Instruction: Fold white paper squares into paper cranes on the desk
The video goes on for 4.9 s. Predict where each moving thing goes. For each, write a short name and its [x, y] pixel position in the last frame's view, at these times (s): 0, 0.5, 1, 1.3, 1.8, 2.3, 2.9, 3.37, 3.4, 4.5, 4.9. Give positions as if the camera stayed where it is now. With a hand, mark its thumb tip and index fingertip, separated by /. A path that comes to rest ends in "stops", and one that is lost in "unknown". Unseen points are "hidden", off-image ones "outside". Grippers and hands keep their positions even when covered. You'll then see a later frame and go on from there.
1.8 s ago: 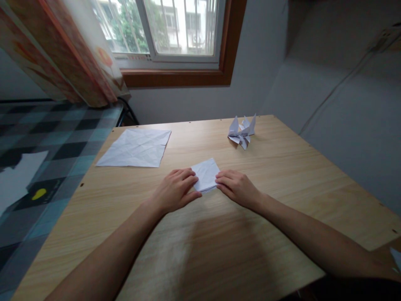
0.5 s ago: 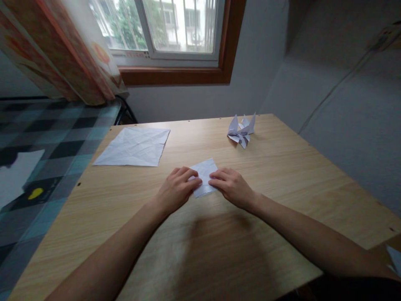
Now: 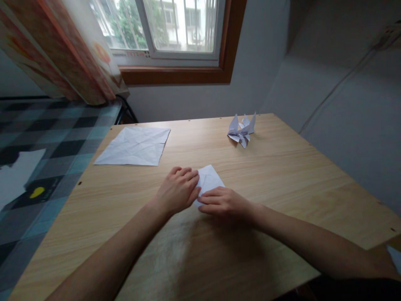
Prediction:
white paper being folded: [207, 183] [207, 182] [207, 182] [207, 182] [208, 181] [203, 182] [205, 179] [206, 179] stops
left hand: [198, 188]/[200, 182] [200, 191]/[202, 175] [200, 191]/[203, 175] [203, 193]/[203, 175] [203, 195]/[202, 175] [199, 189]/[200, 164] [201, 199]/[200, 181] [196, 184]/[194, 183] [195, 183]/[193, 183] [196, 186]/[202, 179] [193, 185]/[196, 182]
right hand: [206, 212]/[202, 215] [224, 182]/[216, 185] [223, 181]/[216, 182] [213, 175]/[213, 175] [223, 182]/[213, 181] [213, 201]/[215, 191] [218, 184]/[218, 185] [219, 177]/[219, 180] [219, 176]/[219, 179] [205, 191]/[203, 184] [211, 193]/[216, 190]

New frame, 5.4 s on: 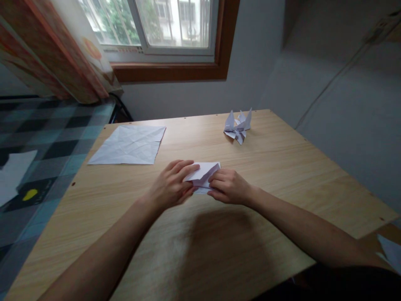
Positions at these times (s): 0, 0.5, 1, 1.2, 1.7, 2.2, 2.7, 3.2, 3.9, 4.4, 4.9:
left hand: [195, 187]/[192, 188] [198, 179]/[191, 156] [193, 171]/[195, 165] [196, 170]/[191, 178] [195, 177]/[193, 181] [195, 184]/[206, 184] [202, 189]/[205, 179] [202, 191]/[208, 188] [202, 191]/[209, 187] [204, 191]/[208, 180] [202, 192]/[205, 177]
right hand: [207, 193]/[213, 191] [214, 187]/[203, 188] [212, 192]/[203, 194] [211, 197]/[200, 197] [201, 198]/[196, 188] [216, 181]/[217, 183] [207, 176]/[206, 171] [220, 166]/[214, 158] [223, 148]/[219, 148] [207, 178]/[204, 159] [209, 155]/[210, 142]

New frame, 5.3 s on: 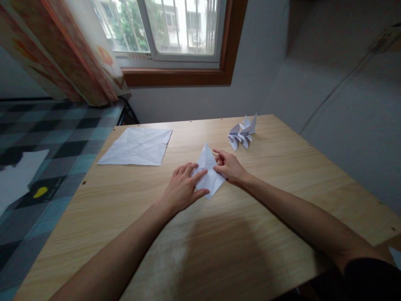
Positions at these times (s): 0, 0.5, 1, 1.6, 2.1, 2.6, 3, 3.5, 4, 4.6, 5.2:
white paper being folded: [208, 172] [209, 173] [208, 177] [208, 177] [212, 181] [203, 167] [202, 169] [204, 172] [207, 170] [205, 168] [210, 177]
left hand: [207, 190]/[207, 171] [203, 186]/[201, 170] [204, 187]/[200, 167] [203, 193]/[206, 178] [201, 190]/[207, 184] [200, 175]/[201, 177] [195, 169]/[185, 151] [206, 190]/[208, 175] [203, 189]/[202, 178] [196, 175]/[200, 165] [200, 183]/[203, 177]
right hand: [215, 167]/[211, 150] [216, 166]/[213, 167] [218, 168]/[209, 168] [221, 206]/[213, 180] [221, 174]/[217, 162] [215, 155]/[216, 149] [211, 176]/[207, 169] [211, 170]/[203, 154] [217, 186]/[213, 171] [214, 174]/[208, 172] [213, 202]/[209, 203]

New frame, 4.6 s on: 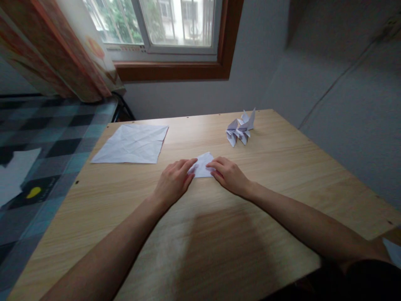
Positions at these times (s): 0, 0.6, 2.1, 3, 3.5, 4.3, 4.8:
white paper being folded: [202, 166] [207, 174] [202, 172] [202, 174] [204, 171] [203, 169] [200, 169]
left hand: [192, 173]/[197, 162] [197, 181]/[200, 174] [201, 190]/[199, 167] [189, 184]/[200, 172] [202, 189]/[200, 173] [193, 176]/[190, 180] [198, 183]/[206, 175]
right hand: [211, 172]/[205, 169] [211, 200]/[207, 201] [204, 210]/[196, 181] [213, 186]/[215, 185] [218, 175]/[215, 176] [202, 196]/[200, 186] [197, 192]/[193, 180]

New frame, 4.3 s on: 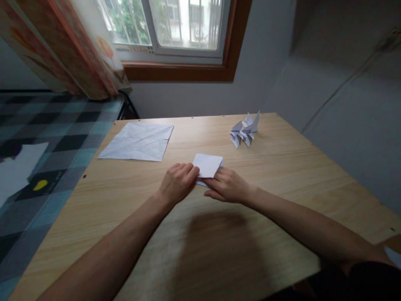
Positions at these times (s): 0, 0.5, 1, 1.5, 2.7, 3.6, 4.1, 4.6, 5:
left hand: [198, 174]/[194, 178] [202, 182]/[210, 174] [195, 182]/[201, 176] [201, 182]/[197, 184] [192, 163]/[185, 170] [204, 181]/[206, 183] [207, 191]/[203, 186] [204, 201]/[203, 182] [205, 191]/[203, 176]
right hand: [205, 195]/[203, 185] [201, 190]/[197, 179] [216, 180]/[214, 183] [215, 186]/[215, 183] [206, 198]/[200, 189] [213, 180]/[209, 181] [208, 176]/[204, 156] [213, 157]/[217, 144] [212, 167]/[210, 161]

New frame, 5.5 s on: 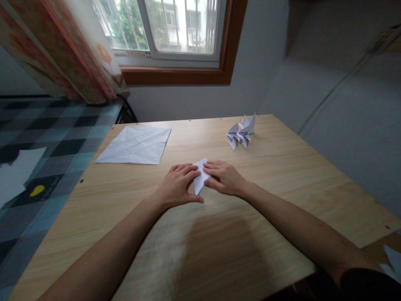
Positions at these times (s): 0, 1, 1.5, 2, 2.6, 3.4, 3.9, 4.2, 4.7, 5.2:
white paper being folded: [200, 175] [204, 173] [203, 178] [202, 181] [203, 184] [204, 185] [205, 178] [203, 171] [205, 171] [204, 176]
left hand: [203, 202]/[202, 175] [202, 193]/[200, 174] [189, 180]/[199, 173] [189, 181]/[199, 176] [193, 175]/[197, 175] [196, 178]/[193, 175] [196, 173]/[194, 180] [196, 171]/[193, 167] [189, 166]/[193, 167] [197, 177]/[196, 179]
right hand: [205, 181]/[201, 172] [215, 178]/[208, 164] [213, 175]/[211, 175] [211, 181]/[211, 179] [211, 175]/[212, 180] [209, 180]/[214, 181] [205, 173]/[212, 168] [208, 170]/[209, 164] [216, 163]/[213, 165] [212, 170]/[210, 167]

